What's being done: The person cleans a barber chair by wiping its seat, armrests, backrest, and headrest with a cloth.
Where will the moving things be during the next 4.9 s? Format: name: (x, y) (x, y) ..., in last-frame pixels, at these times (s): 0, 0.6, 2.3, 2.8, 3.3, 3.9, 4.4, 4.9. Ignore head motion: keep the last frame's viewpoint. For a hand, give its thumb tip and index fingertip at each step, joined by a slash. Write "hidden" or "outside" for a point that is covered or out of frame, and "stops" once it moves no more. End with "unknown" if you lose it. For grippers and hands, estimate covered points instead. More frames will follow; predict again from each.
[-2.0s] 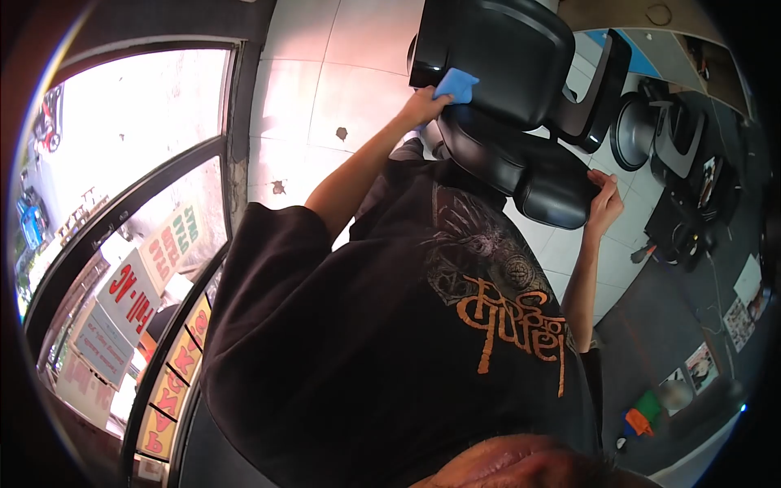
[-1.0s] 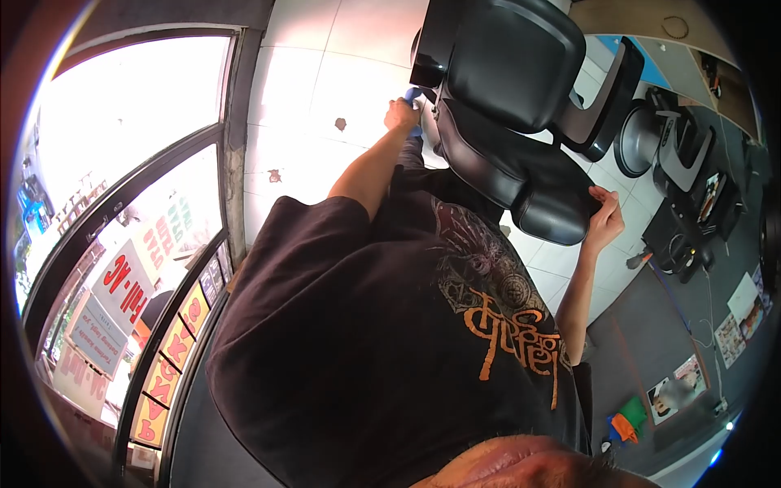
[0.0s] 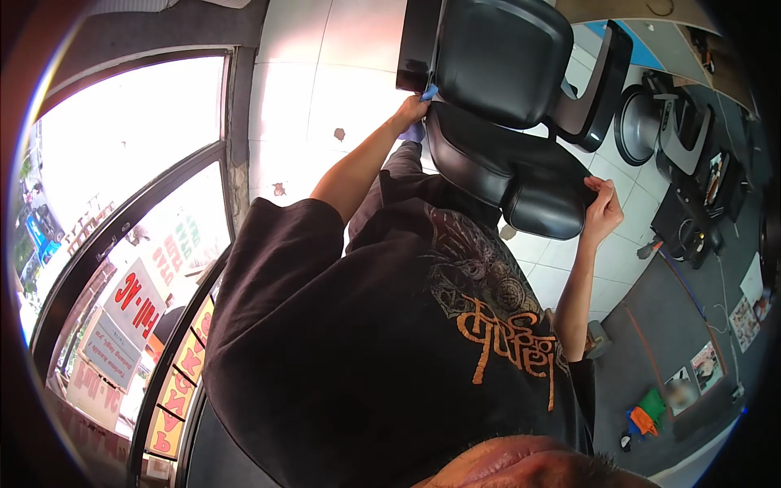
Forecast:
blue cleaning cloth: (421, 107) (415, 120) (417, 140) (417, 140) (424, 136) (421, 122) (416, 128) (420, 142)
left hand: (428, 103)/(429, 102) (419, 112)/(412, 112) (420, 118)/(420, 113) (419, 120)/(422, 122) (425, 122)/(424, 123) (429, 110)/(424, 112) (429, 114)/(426, 112) (431, 127)/(432, 122)

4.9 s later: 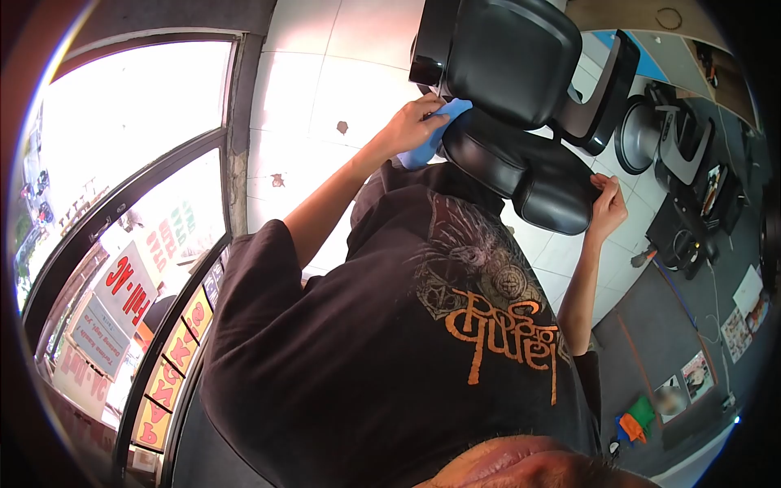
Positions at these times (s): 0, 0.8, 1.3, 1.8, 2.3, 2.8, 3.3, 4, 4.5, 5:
blue cleaning cloth: (433, 132) (510, 158) (481, 104) (516, 135) (473, 91) (443, 63) (443, 66) (447, 83) (488, 120) (531, 135)
left hand: (446, 118)/(447, 114) (511, 190)/(527, 174) (485, 106)/(476, 98) (517, 140)/(510, 131) (471, 92)/(469, 89) (448, 101)/(452, 97) (439, 101)/(441, 100) (493, 114)/(490, 108) (490, 122)/(484, 117) (534, 135)/(528, 134)

